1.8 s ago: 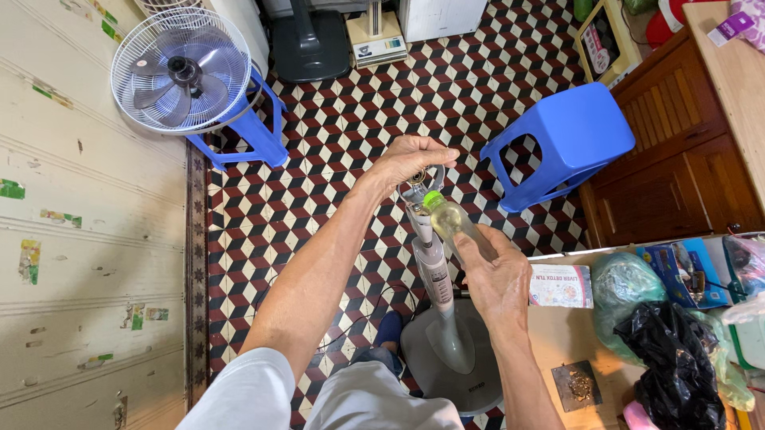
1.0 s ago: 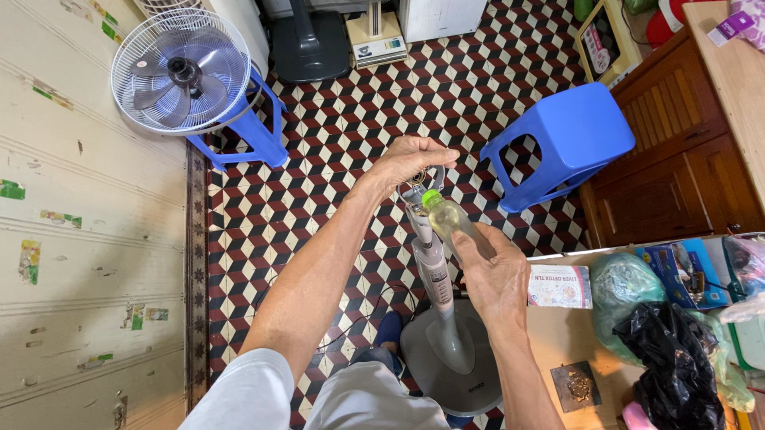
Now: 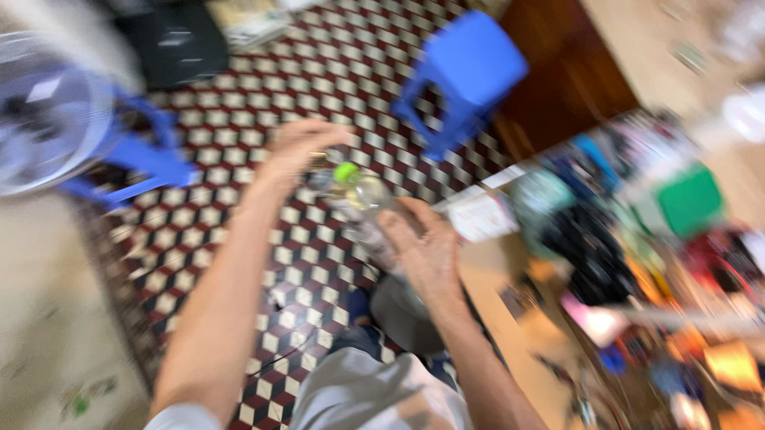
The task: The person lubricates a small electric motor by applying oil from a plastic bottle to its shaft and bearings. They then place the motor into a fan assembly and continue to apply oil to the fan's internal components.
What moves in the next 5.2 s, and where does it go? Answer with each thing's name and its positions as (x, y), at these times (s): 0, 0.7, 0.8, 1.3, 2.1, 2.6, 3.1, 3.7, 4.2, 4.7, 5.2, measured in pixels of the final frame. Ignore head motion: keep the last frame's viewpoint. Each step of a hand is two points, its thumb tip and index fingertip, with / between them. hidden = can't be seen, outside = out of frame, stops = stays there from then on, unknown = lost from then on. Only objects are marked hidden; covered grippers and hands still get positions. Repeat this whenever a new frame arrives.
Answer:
clear oil bottle with green cap: (373, 201) (523, 379) (536, 397) outside outside outside outside outside outside outside outside
motor rotor with steel shaft: hidden (573, 419) (573, 419) (573, 419) (573, 419) (573, 419) (573, 419) (573, 419) (573, 419) (555, 405) (540, 399)
grey fan stand with metal motor bracket: (327, 179) (466, 326) (485, 343) (549, 397) (542, 412) outside stops
left hand: (344, 136)/(346, 134) (449, 256)/(437, 255) (464, 272)/(452, 270) (535, 329)/(513, 315) (519, 324)/(500, 314) outside/(541, 429) (512, 383)/(505, 384) (520, 382)/(511, 378) (525, 389)/(507, 378) (528, 383)/(519, 388) (523, 392)/(512, 391)
right hand: (387, 217)/(397, 203) (552, 418)/(529, 375) outside/(542, 392) outside outside outside outside outside outside outside outside

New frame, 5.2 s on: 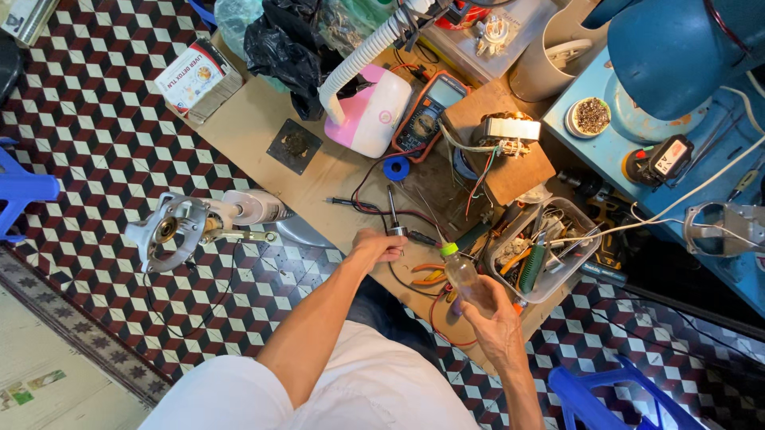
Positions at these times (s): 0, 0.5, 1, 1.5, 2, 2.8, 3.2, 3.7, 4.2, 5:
clear oil bottle with green cap: (466, 281) (457, 276) (463, 290) (464, 291) (465, 278) (465, 289) (466, 286) (465, 291) (509, 262) (498, 264)
motor rotor with steel shaft: (397, 232) (400, 235) (399, 236) (402, 237) (399, 229) (400, 233) (405, 233) (389, 242) (432, 217) (432, 220)
left hand: (409, 237)/(403, 240) (395, 233)/(392, 231) (414, 230)/(408, 231) (388, 230)/(383, 232) (407, 230)/(401, 232) (412, 240)/(405, 242) (418, 237)/(411, 239) (395, 248)/(391, 247) (434, 231)/(429, 226) (434, 236)/(428, 231)
right hand: (462, 304)/(478, 277) (451, 300)/(468, 271) (454, 314)/(473, 284) (460, 316)/(474, 284) (462, 302)/(475, 271) (462, 312)/(474, 284) (463, 311)/(475, 283) (469, 318)/(480, 286) (523, 299)/(530, 262) (512, 293)/(518, 260)

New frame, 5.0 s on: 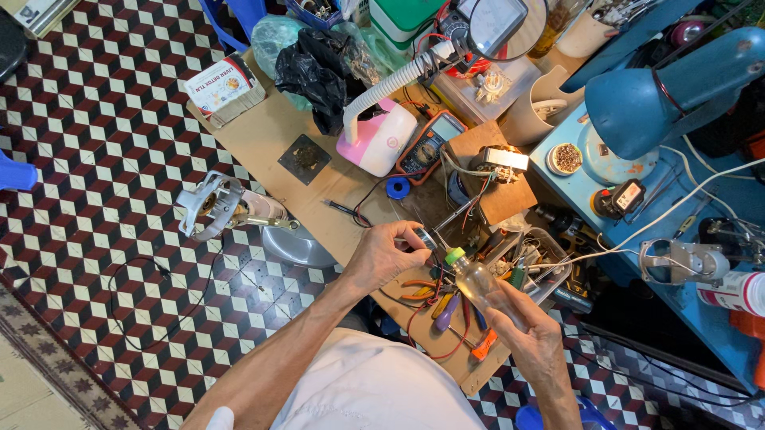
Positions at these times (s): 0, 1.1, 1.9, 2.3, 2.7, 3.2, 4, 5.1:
clear oil bottle with green cap: (480, 287) (494, 273) (493, 283) (421, 241) (393, 213) (381, 213) stops
motor rotor with steel shaft: (424, 239) (420, 240) (391, 236) (356, 244) (354, 262) (353, 265) (317, 235) (289, 219)
grey fan stand with metal motor bracket: (214, 205) (214, 205) (214, 205) (214, 205) (214, 205) (214, 205) (232, 179) (250, 167)
left hand: (425, 254)/(420, 250) (421, 256)/(416, 250) (394, 248)/(387, 245) (357, 255)/(352, 257) (358, 273)/(354, 276) (369, 268)/(367, 269) (251, 183)/(243, 178) (252, 182)/(243, 170)
right hand: (491, 315)/(498, 285) (501, 298)/(511, 269) (484, 308)/(488, 278) (410, 253)/(425, 234) (391, 227)/(405, 205) (387, 258)/(376, 257) (340, 208)/(349, 200) (305, 201)/(328, 182)

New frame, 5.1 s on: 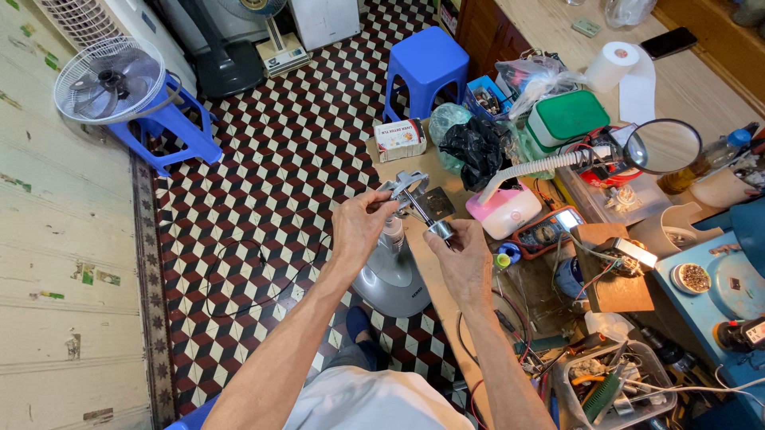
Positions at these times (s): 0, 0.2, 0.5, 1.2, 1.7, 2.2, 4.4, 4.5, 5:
motor rotor with steel shaft: (440, 231) (439, 224) (429, 216) (413, 194) (410, 203) stops
left hand: (393, 205)/(389, 195) (394, 203)/(389, 192) (397, 206)/(392, 195) (409, 213)/(404, 200) (399, 225)/(396, 211) (458, 324)/(459, 327) unknown
right hand: (428, 235)/(448, 228) (429, 229)/(449, 220) (432, 219)/(443, 215) (429, 191)/(431, 188) (487, 210)/(472, 204) (496, 361)/(487, 355) (444, 265)/(450, 256) (448, 264)/(453, 254) (456, 258)/(456, 249)

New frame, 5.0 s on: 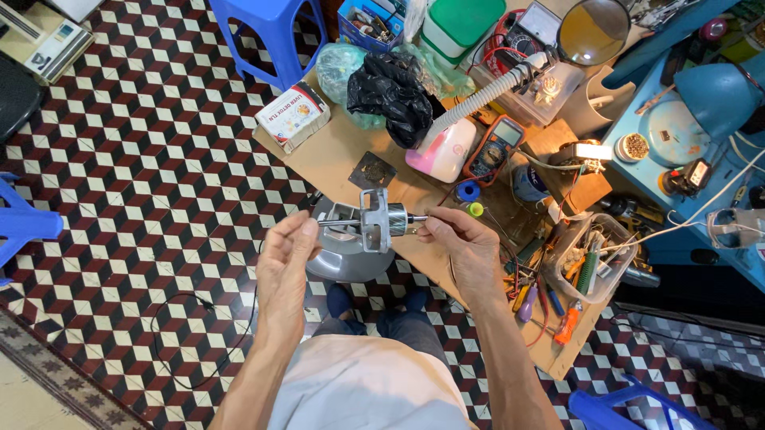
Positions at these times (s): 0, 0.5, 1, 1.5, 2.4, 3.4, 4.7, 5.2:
clear oil bottle with green cap: (471, 211) (471, 211) (471, 211) (471, 211) (472, 214) (428, 316) stops
motor rotor with steel shaft: (396, 220) (403, 211) (399, 214) (383, 220) (377, 223) (408, 212) stops
left hand: (306, 227)/(305, 217) (303, 213)/(319, 220) (313, 212)/(322, 218) (299, 220)/(306, 222) (295, 205)/(302, 210) (325, 197)/(334, 203) stops
right hand: (434, 222)/(427, 211) (438, 215)/(430, 208) (440, 210)/(429, 203) (488, 251)/(476, 249) (449, 228)/(460, 214) (430, 306)/(424, 317) (440, 304)/(427, 315) (433, 305)/(421, 312)

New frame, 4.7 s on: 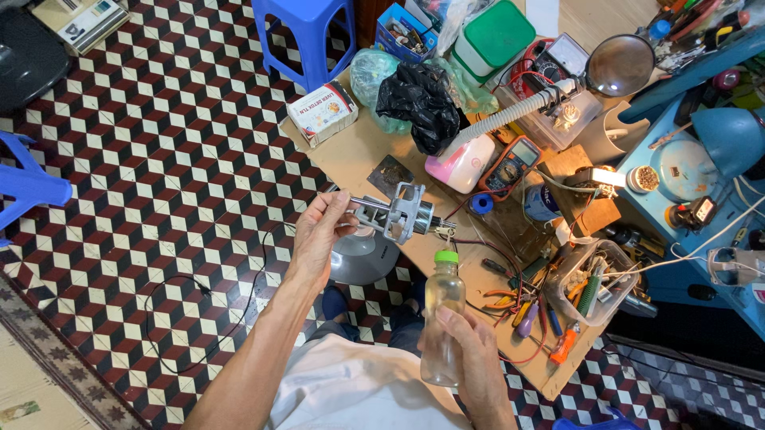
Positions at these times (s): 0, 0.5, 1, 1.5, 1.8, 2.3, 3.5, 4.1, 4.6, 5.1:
clear oil bottle with green cap: (442, 320) (438, 320) (522, 313) (472, 232) (484, 240) (523, 336) (640, 406) (616, 410) outside (684, 377)
motor rotor with steel shaft: (422, 217) (420, 217) (401, 223) (380, 238) (384, 241) (381, 231) hidden hidden hidden hidden
round metal motor end cover: (730, 266) (730, 266) (730, 266) (730, 266) (730, 266) (730, 266) (743, 266) (697, 263) (743, 275) (603, 268)
left hand: (341, 195)/(350, 203) (340, 195)/(348, 204) (321, 202)/(330, 208) (299, 215)/(307, 220) (304, 211)/(310, 213) (293, 249)/(302, 255) (684, 283)/(707, 242) (653, 287)/(675, 245) (715, 273)/(688, 247) (537, 231)/(562, 248)
right hand: (447, 312)/(430, 322) (439, 312)/(425, 318) (495, 313)/(502, 307) (450, 239)/(466, 233) (459, 249)/(474, 240) (493, 337)/(507, 329) (570, 386)/(603, 391) (574, 410)/(601, 421) (606, 428)/(623, 427) (623, 397)/(614, 371)

